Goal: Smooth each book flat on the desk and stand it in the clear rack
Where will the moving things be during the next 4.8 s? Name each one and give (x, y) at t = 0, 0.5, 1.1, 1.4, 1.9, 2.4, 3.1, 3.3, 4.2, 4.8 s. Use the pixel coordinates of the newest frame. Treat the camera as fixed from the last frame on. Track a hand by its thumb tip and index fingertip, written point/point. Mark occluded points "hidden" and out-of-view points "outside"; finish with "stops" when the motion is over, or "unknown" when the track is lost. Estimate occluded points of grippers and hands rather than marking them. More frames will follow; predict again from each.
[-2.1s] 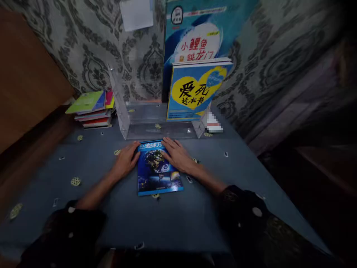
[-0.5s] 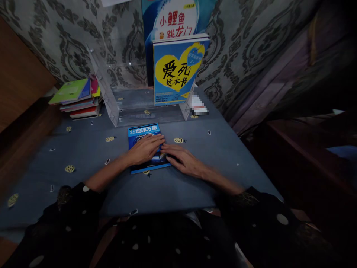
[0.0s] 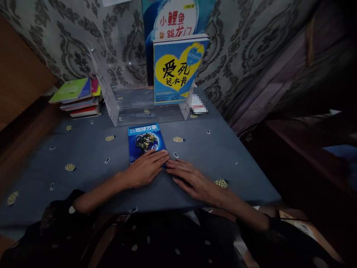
left hand: (162, 168)/(172, 159) (144, 150)/(151, 142) (128, 152)/(136, 145) (126, 174)/(137, 166) (135, 181)/(147, 168) (160, 180)/(165, 169) (135, 146)/(136, 136) (135, 147)/(136, 136) (135, 140)/(134, 131) (132, 132)/(132, 126)
right hand: (174, 180)/(164, 172) (174, 176)/(162, 169) (169, 171)/(158, 168) (170, 171)/(159, 169) (170, 171)/(160, 168) (171, 170)/(160, 166) (145, 160)/(138, 150) (141, 142)/(139, 132) (155, 143)/(153, 132) (155, 145)/(152, 134)

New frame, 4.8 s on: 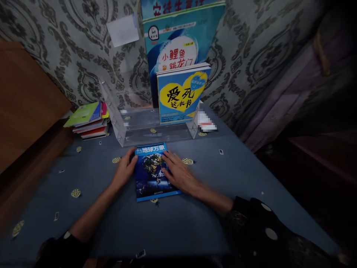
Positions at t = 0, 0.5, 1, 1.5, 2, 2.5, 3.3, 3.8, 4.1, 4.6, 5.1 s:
blue book with Earth cover: (155, 170) (157, 170) (145, 173) (145, 173) (147, 172) (147, 172) (146, 174) (153, 165) stops
right hand: (162, 168)/(158, 156) (163, 166)/(163, 148) (173, 154)/(166, 149) (177, 149)/(170, 149) (176, 150)/(170, 147) (177, 150)/(170, 147) (166, 162)/(160, 158) (167, 160)/(160, 155) (165, 166)/(159, 158) (163, 174)/(158, 159) (165, 190)/(158, 159)

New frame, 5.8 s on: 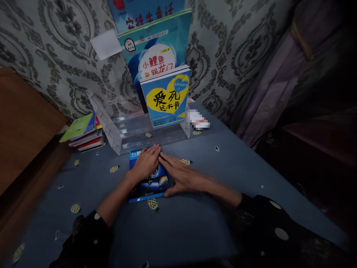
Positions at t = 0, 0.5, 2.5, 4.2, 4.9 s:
blue book with Earth cover: (150, 172) (150, 172) (154, 167) (154, 143) (169, 108)
left hand: (157, 158)/(161, 149) (142, 162)/(140, 152) (133, 142)/(138, 140) (143, 145)/(138, 132) (153, 120)/(151, 111)
right hand: (162, 196)/(156, 156) (163, 197)/(156, 158) (165, 159)/(168, 139) (175, 146)/(172, 140) unknown

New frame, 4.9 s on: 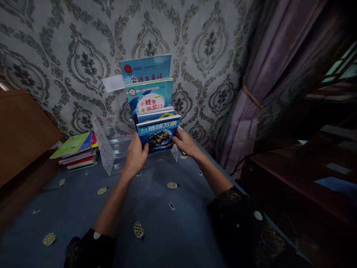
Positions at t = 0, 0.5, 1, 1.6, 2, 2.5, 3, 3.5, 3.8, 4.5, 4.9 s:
blue book with Earth cover: (158, 136) (161, 144) (159, 146) (160, 145) (159, 145) (160, 145) (160, 147) (161, 148) stops
left hand: (145, 144)/(144, 136) (148, 147)/(147, 144) (147, 147)/(144, 142) (146, 147)/(145, 144) (146, 147)/(144, 143) (146, 147)/(143, 141) (146, 147)/(138, 136) (149, 148)/(140, 135) (150, 149)/(140, 135) (123, 145)/(120, 138) (78, 151)/(72, 145)

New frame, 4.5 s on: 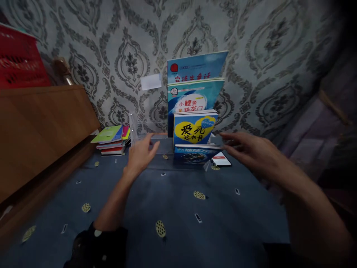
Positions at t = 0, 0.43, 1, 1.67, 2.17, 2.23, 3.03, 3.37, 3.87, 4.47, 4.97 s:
thin lime-green book: (107, 134) (107, 134) (107, 135) (109, 169) (112, 186) (114, 187) (165, 204) stops
left hand: (156, 143)/(153, 136) (113, 141)/(109, 135) (109, 141)/(110, 143) (109, 185)/(116, 172) (112, 184)/(110, 174) (112, 186)/(112, 175) (155, 217)/(153, 192) (153, 192)/(152, 179) (165, 190)/(165, 179) (178, 186)/(184, 179) (179, 189)/(186, 183)
right hand: (225, 145)/(217, 136) (182, 181)/(169, 166) (179, 191)/(165, 176) (179, 193)/(166, 177) unknown

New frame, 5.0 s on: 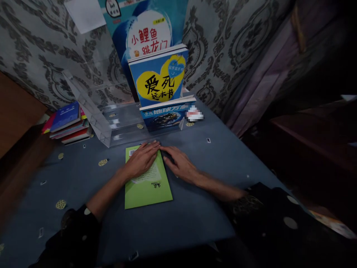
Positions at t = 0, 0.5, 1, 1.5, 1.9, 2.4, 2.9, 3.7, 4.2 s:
left hand: (156, 155)/(163, 147) (157, 171)/(166, 162) (162, 207)/(177, 196) (161, 210)/(173, 198) (162, 212)/(173, 200) (163, 212)/(171, 199) (172, 236)/(176, 217) (129, 208)/(132, 183) (168, 201)/(171, 181)
right hand: (164, 157)/(155, 148) (166, 154)/(157, 147) (165, 156)/(157, 150) (157, 159)/(152, 149) (137, 159)/(133, 149) (128, 175)/(119, 170) (132, 212)/(120, 214) (156, 176)/(146, 168) (159, 165)/(151, 162)

